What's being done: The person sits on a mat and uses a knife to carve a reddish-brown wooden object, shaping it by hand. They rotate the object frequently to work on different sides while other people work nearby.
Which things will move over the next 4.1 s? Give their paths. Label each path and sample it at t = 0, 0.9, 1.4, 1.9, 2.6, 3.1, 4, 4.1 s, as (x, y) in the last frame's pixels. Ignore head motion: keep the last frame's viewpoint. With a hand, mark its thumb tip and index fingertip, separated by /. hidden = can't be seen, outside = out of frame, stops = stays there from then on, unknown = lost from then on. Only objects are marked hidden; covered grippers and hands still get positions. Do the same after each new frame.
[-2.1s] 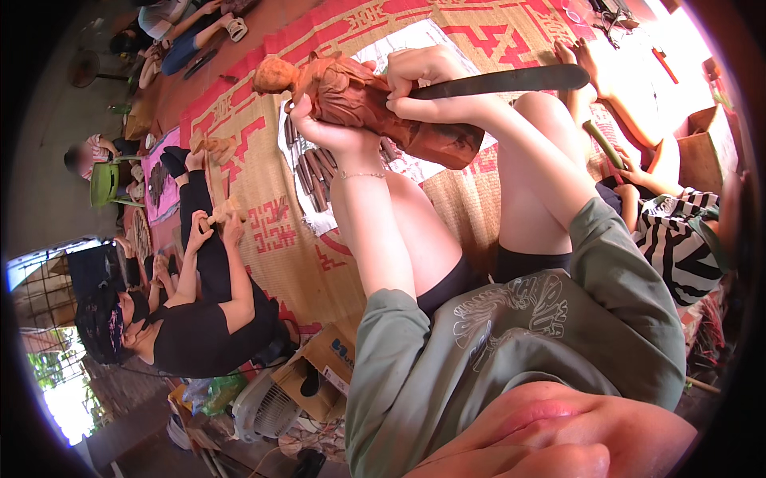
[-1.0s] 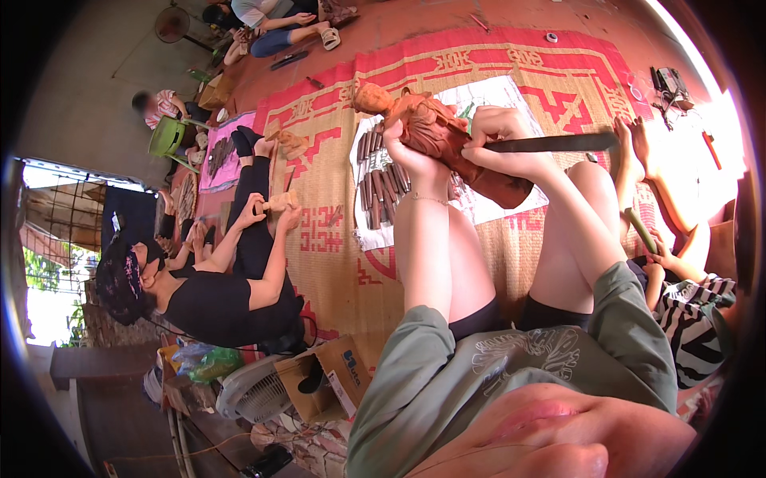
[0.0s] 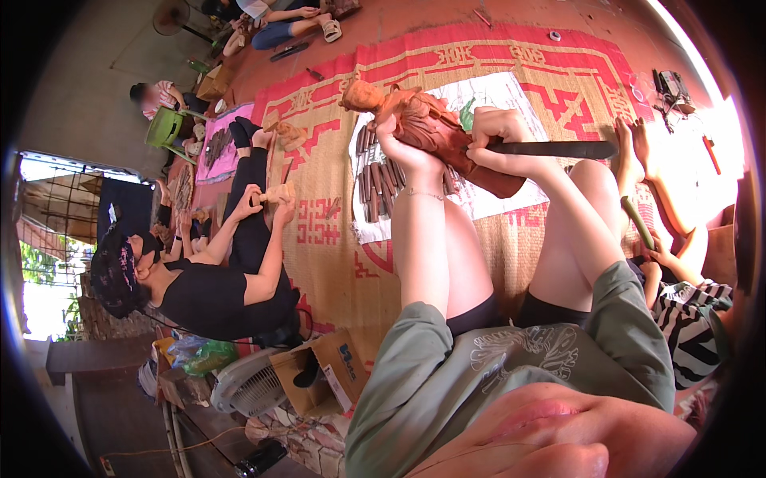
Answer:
reddish-brown wooden statue: (432, 133) (429, 132) (428, 133) (425, 132) (467, 157) (476, 183) (481, 194) (476, 195)
long dark carving knife: (541, 149) (545, 134) (550, 119) (514, 115) (546, 121) (591, 137) (485, 161) (472, 161)
left hand: (385, 116)/(416, 91) (382, 117)/(415, 92) (383, 117)/(412, 90) (386, 115)/(417, 88) (497, 150)/(475, 129) (499, 196)/(491, 160) (508, 182)/(503, 159) (494, 178)/(492, 165)
right hand: (473, 148)/(487, 146) (477, 150)/(493, 147) (480, 148)/(497, 143) (473, 141)/(491, 142) (543, 99)/(539, 92) (594, 114)/(592, 112) (499, 174)/(505, 167) (488, 182)/(493, 174)

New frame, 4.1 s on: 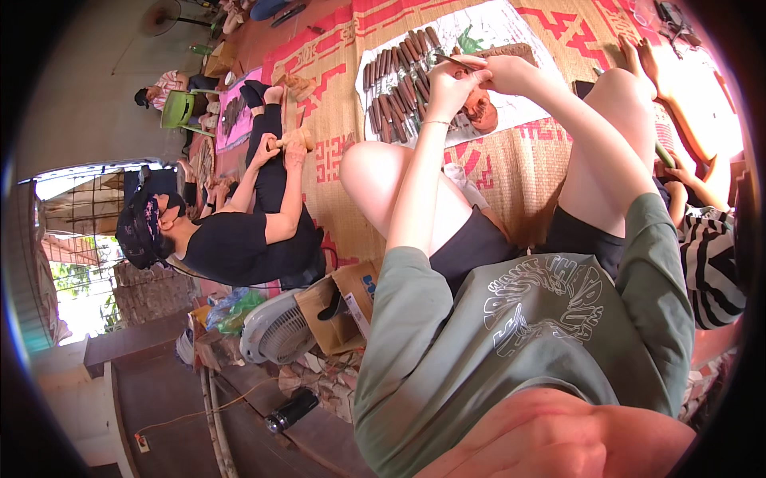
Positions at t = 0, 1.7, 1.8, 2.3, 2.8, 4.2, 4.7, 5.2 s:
reddish-brown wooden statue: (479, 103) (471, 101) (471, 101) (471, 101) (471, 101) (470, 98) (469, 98) (447, 47)
long dark carving knife: (464, 65) (421, 58) (408, 50) (425, 20) (485, 15) (523, 16) (537, 5) outside
left hand: (487, 74)/(483, 63) (393, 43)/(403, 45) (402, 34)/(412, 53) (436, 18)/(437, 16) (472, 61)/(449, 58) (457, 71)/(446, 71) (460, 78)/(450, 77) (414, 47)/(409, 43)
right hand: (485, 84)/(489, 78) (367, 58)/(358, 53) (455, 20)/(442, 14) (451, 55)/(452, 43) (475, 2)/(479, 4) (545, 21)/(536, 14) outside outside

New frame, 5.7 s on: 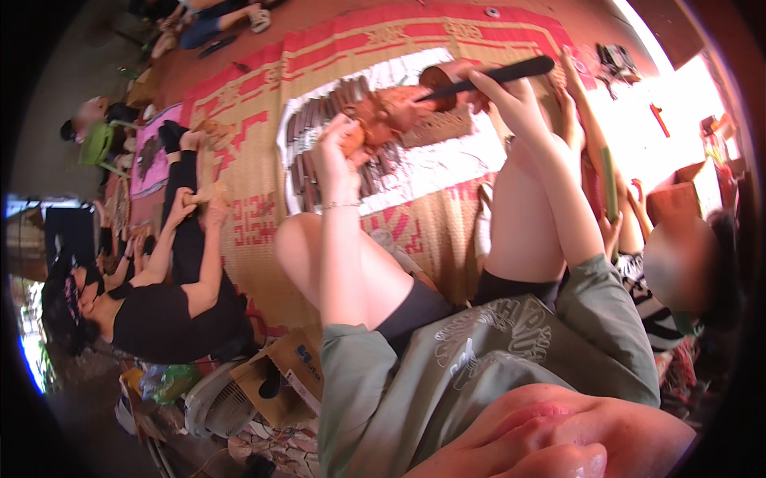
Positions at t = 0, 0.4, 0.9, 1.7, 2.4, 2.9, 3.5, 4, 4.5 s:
reddish-brown wooden statue: (395, 111) (376, 112) (389, 118) (378, 113) (391, 114) (410, 106) (421, 111) (380, 105) (341, 83)
long dark carving knife: (485, 80) (475, 76) (480, 72) (478, 69) (481, 70) (519, 52) (507, 56) (493, 70) (469, 83)
left hand: (348, 124)/(346, 114) (329, 138)/(328, 123) (340, 136)/(337, 122) (324, 141)/(323, 124) (338, 138)/(335, 122) (339, 133)/(344, 113) (348, 130)/(360, 120) (359, 119)/(283, 95) (340, 84)/(313, 55)
right hand: (477, 75)/(465, 73) (470, 70)/(459, 71) (480, 64)/(470, 66) (474, 62)/(460, 64) (445, 86)/(443, 81) (505, 39)/(491, 38) (492, 41)/(480, 47) (474, 49)/(455, 56) (447, 58)/(432, 66)

